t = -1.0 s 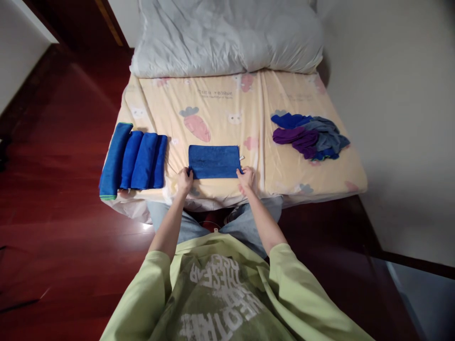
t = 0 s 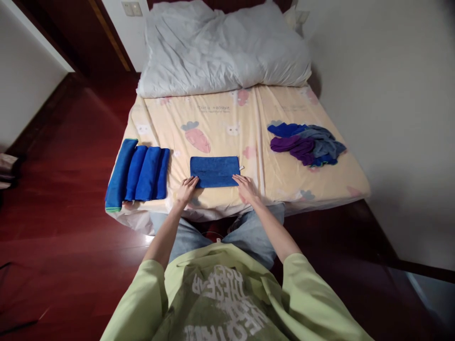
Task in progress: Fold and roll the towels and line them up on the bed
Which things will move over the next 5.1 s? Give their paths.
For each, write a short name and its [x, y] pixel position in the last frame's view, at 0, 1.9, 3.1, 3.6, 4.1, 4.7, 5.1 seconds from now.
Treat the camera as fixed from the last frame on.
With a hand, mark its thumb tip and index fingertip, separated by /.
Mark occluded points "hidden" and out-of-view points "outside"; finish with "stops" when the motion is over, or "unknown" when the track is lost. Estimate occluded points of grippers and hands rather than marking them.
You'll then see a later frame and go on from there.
left hand: [193, 187]/[200, 179] [192, 183]/[191, 181] [193, 178]/[194, 175] [192, 171]/[192, 165] [193, 171]/[195, 168] [197, 180]/[201, 169] [197, 174]/[201, 171]
right hand: [240, 188]/[230, 178] [237, 181]/[240, 181] [237, 177]/[237, 174] [235, 170]/[238, 168] unknown

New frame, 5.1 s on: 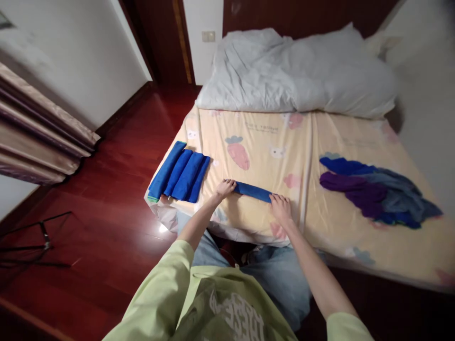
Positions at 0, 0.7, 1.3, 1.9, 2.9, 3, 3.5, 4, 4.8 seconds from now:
small blue towel: [253, 192] [221, 222] [170, 168] [171, 168] [178, 168] stops
purple towel: [355, 192] [355, 192] [355, 192] [355, 192] [355, 192] [355, 192] [348, 184] [321, 196] [268, 218]
left hand: [231, 186]/[236, 184] [211, 250]/[216, 244] [164, 194]/[170, 189] [167, 200]/[173, 191] [260, 209]/[260, 209] [260, 209]/[259, 209] [259, 211]/[260, 209] [258, 213]/[259, 210] [219, 255]/[222, 237]
right hand: [272, 203]/[267, 196] [237, 195]/[231, 198] [180, 142]/[180, 144] [198, 154]/[192, 148] [313, 253]/[308, 254] [314, 252]/[309, 251] [343, 184]/[345, 178] unknown

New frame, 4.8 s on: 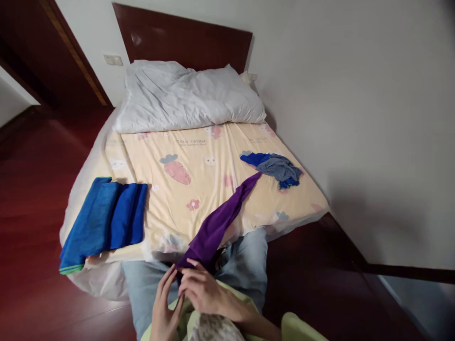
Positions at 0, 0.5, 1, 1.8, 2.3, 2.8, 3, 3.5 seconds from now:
purple towel: [217, 225] [208, 232] [210, 229] [209, 233] [208, 237] [210, 238] [213, 236] [215, 237]
left hand: [180, 292]/[177, 269] [163, 285]/[172, 273] [158, 283]/[160, 280] [153, 308]/[171, 295] [185, 333]/[187, 292] [167, 287]/[165, 279] [172, 280]/[170, 272] [186, 292]/[181, 272]
right hand: [187, 291]/[174, 300] [181, 287]/[173, 289] [190, 262]/[186, 262] [185, 284]/[185, 282] [183, 321]/[168, 310] [168, 328]/[159, 325] [167, 329]/[163, 322] [169, 336]/[168, 331]

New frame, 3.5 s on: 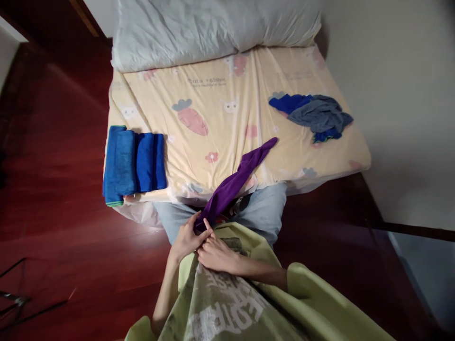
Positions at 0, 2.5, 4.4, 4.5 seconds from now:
purple towel: [232, 187] [220, 178] [243, 174] [237, 167]
left hand: [208, 227]/[202, 213] [73, 162]/[72, 152] [154, 128]/[150, 130] [163, 133]/[160, 135]
right hand: [196, 253]/[195, 250] [349, 160]/[361, 160] unknown

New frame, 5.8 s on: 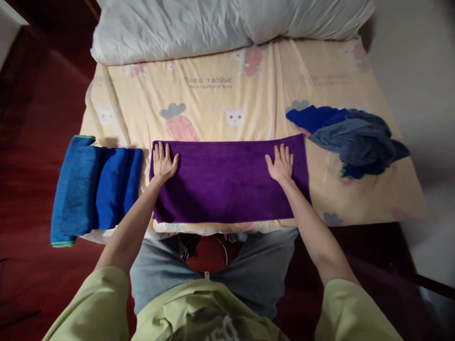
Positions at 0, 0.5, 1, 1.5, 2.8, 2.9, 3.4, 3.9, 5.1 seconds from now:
purple towel: [229, 181] [231, 182] [229, 188] [229, 192] [225, 185] stops
left hand: [178, 155]/[167, 144] [185, 193]/[179, 178] [150, 223]/[155, 215] [138, 228]/[144, 222] [168, 211]/[159, 196] [169, 216]/[160, 202] [171, 229]/[162, 214] [169, 206]/[165, 205] [189, 195]/[186, 180]
right hand: [268, 156]/[275, 147] [277, 184]/[282, 172] [311, 213]/[315, 207] [314, 214]/[312, 211] [281, 202]/[292, 193] [283, 202]/[297, 195] stops

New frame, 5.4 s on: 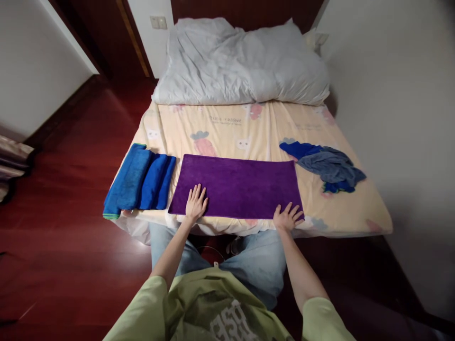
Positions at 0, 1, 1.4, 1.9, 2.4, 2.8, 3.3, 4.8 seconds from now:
left hand: [207, 197]/[205, 186] [193, 195]/[184, 185] [194, 194]/[185, 184] [194, 194]/[185, 184] [194, 194]/[186, 183] [201, 198]/[204, 187] stops

